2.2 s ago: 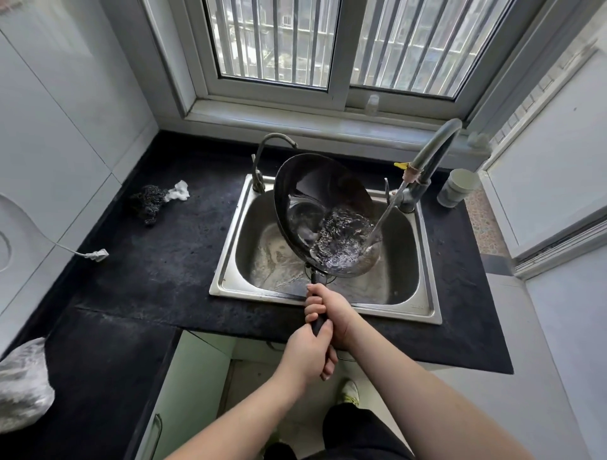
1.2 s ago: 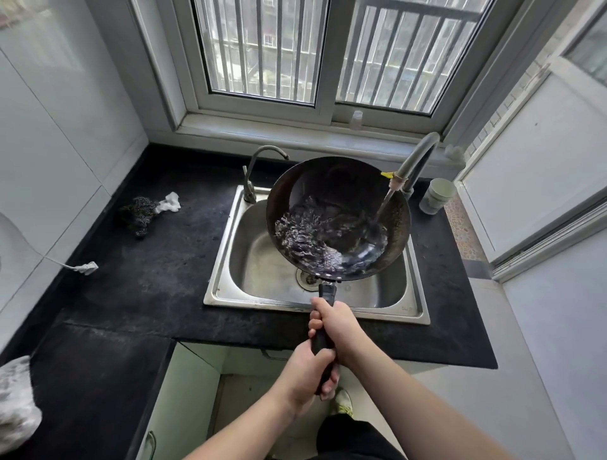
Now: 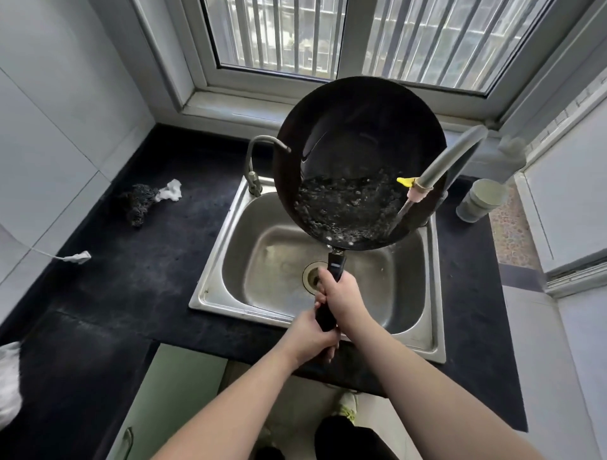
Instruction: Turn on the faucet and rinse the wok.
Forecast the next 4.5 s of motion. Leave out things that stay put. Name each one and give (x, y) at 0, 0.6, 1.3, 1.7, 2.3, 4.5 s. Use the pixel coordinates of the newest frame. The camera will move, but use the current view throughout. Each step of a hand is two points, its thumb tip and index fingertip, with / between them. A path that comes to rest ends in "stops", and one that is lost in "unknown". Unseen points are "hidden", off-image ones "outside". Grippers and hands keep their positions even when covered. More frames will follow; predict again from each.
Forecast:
black wok with long handle: (359, 165) (366, 167) (355, 175) (332, 192) (318, 252) (327, 248)
left hand: (334, 333)/(334, 327) (342, 340)/(343, 335) (340, 342)/(339, 339) (320, 359)/(323, 359) (294, 414)/(294, 407) (277, 236)/(261, 236)
right hand: (319, 273)/(324, 283) (329, 276)/(333, 288) (324, 278)/(329, 286) (305, 290)/(313, 300) (286, 335)/(289, 342) (275, 225)/(259, 239)

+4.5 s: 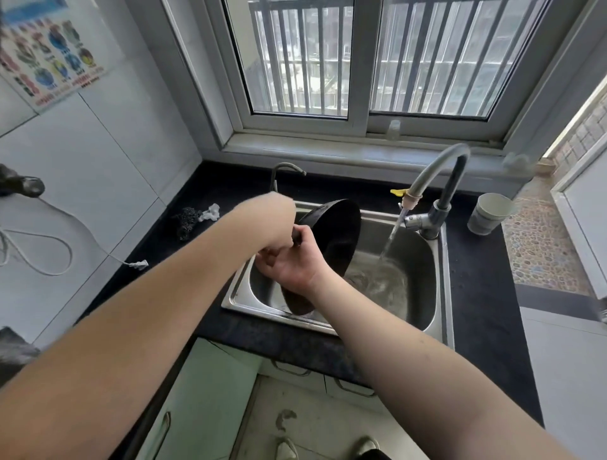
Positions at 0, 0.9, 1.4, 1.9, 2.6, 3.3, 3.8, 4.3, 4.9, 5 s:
black wok with long handle: (327, 245) (351, 275) (361, 273) (367, 273) (349, 266) (393, 269) (407, 263) (410, 266) (366, 287) (368, 286)
left hand: (286, 233)/(274, 234) (352, 228)/(348, 223) (374, 207)/(370, 220) (375, 207)/(370, 219) (348, 209)/(342, 218) (392, 221)/(386, 233) (401, 215)/(394, 228) (428, 266)/(404, 269) (352, 281)/(367, 328) (365, 292)/(370, 325)
right hand: (288, 230)/(274, 238) (335, 233)/(323, 230) (394, 260)/(382, 273) (449, 278)/(443, 275) (433, 245)/(421, 244) (401, 205)/(396, 204) (413, 233)/(412, 247) (361, 258)/(354, 252) (346, 283)/(344, 308) (351, 285)/(353, 313)

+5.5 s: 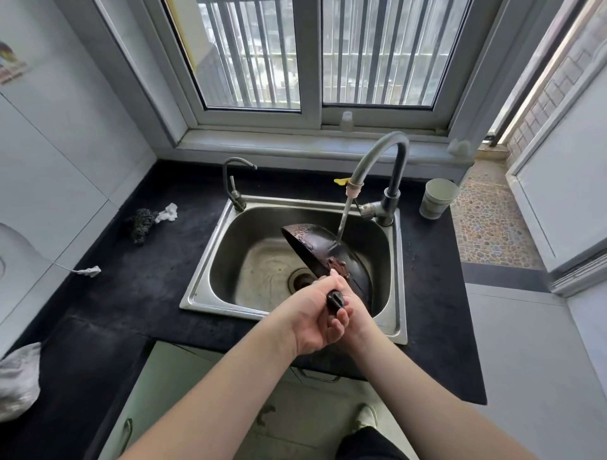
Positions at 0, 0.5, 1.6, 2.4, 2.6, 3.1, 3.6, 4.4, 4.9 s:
black wok with long handle: (330, 261) (330, 257) (328, 260) (338, 257) (335, 256) (331, 256) (312, 254) (316, 252) (312, 279)
left hand: (347, 286)/(348, 302) (361, 293)/(357, 297) (340, 360)/(344, 372) (329, 362)/(321, 357) (323, 364)/(317, 360) (313, 369)/(313, 370) (284, 349)/(282, 354) (293, 342)/(287, 350) (305, 368)/(305, 384)
right hand: (335, 269)/(327, 291) (338, 274)/(333, 286) (315, 320)/(324, 328) (308, 329)/(314, 334) (302, 330)/(307, 333) (299, 324)/(303, 328) (279, 309)/(283, 307) (287, 287)/(289, 300) (294, 316)/(296, 329)

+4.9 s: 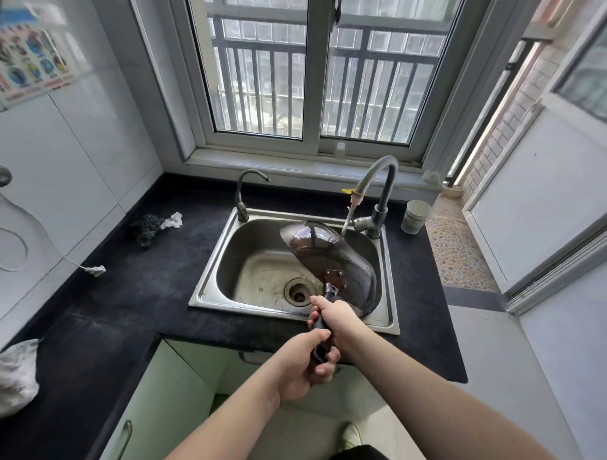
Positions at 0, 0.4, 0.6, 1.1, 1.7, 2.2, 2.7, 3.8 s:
black wok with long handle: (331, 263) (325, 272) (329, 274) (359, 276) (376, 267) (373, 259) (356, 272) (327, 256)
left hand: (329, 334)/(331, 344) (344, 365)/(350, 372) (355, 373)/(363, 381) (408, 388)/(419, 396) (428, 403)/(434, 402) (413, 401)/(417, 401) (400, 397)/(402, 401) (353, 368)/(354, 362)
right hand: (311, 299)/(315, 307) (320, 325)/(322, 336) (331, 333)/(331, 345) (369, 341)/(374, 352) (379, 338)/(387, 350) (372, 334)/(376, 346) (355, 338)/(359, 351) (326, 318)/(329, 327)

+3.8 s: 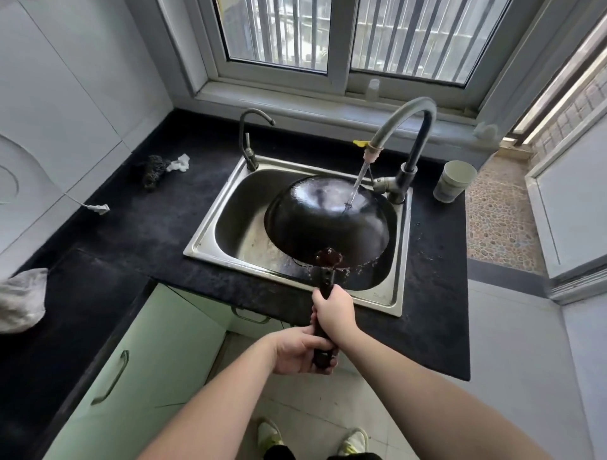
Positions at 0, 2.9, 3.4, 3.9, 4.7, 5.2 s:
black wok with long handle: (327, 222) hidden (310, 248) (313, 240) (312, 242) (308, 237)

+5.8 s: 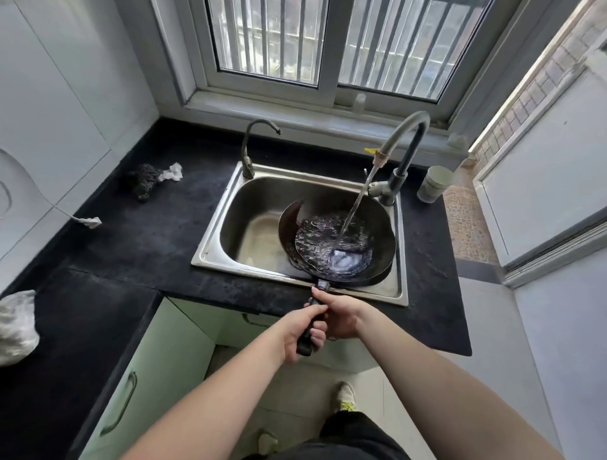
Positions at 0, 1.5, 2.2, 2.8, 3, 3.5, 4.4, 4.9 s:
black wok with long handle: (337, 239) (349, 231) (352, 232) (341, 239) (335, 243) (330, 240) (334, 235) (323, 235)
left hand: (329, 307)/(323, 317) (335, 308)/(333, 319) (341, 307)/(339, 317) (341, 309)/(346, 316) (336, 306)/(339, 316) (324, 300)/(322, 305) (326, 310)/(326, 295) (304, 333)/(302, 331)
right hand: (310, 289)/(307, 308) (366, 171)/(365, 173) (387, 195)/(387, 183) (328, 291)/(329, 309) (318, 286)/(322, 304) (309, 287)/(302, 298) (306, 278)/(320, 292) (289, 295)/(297, 305)

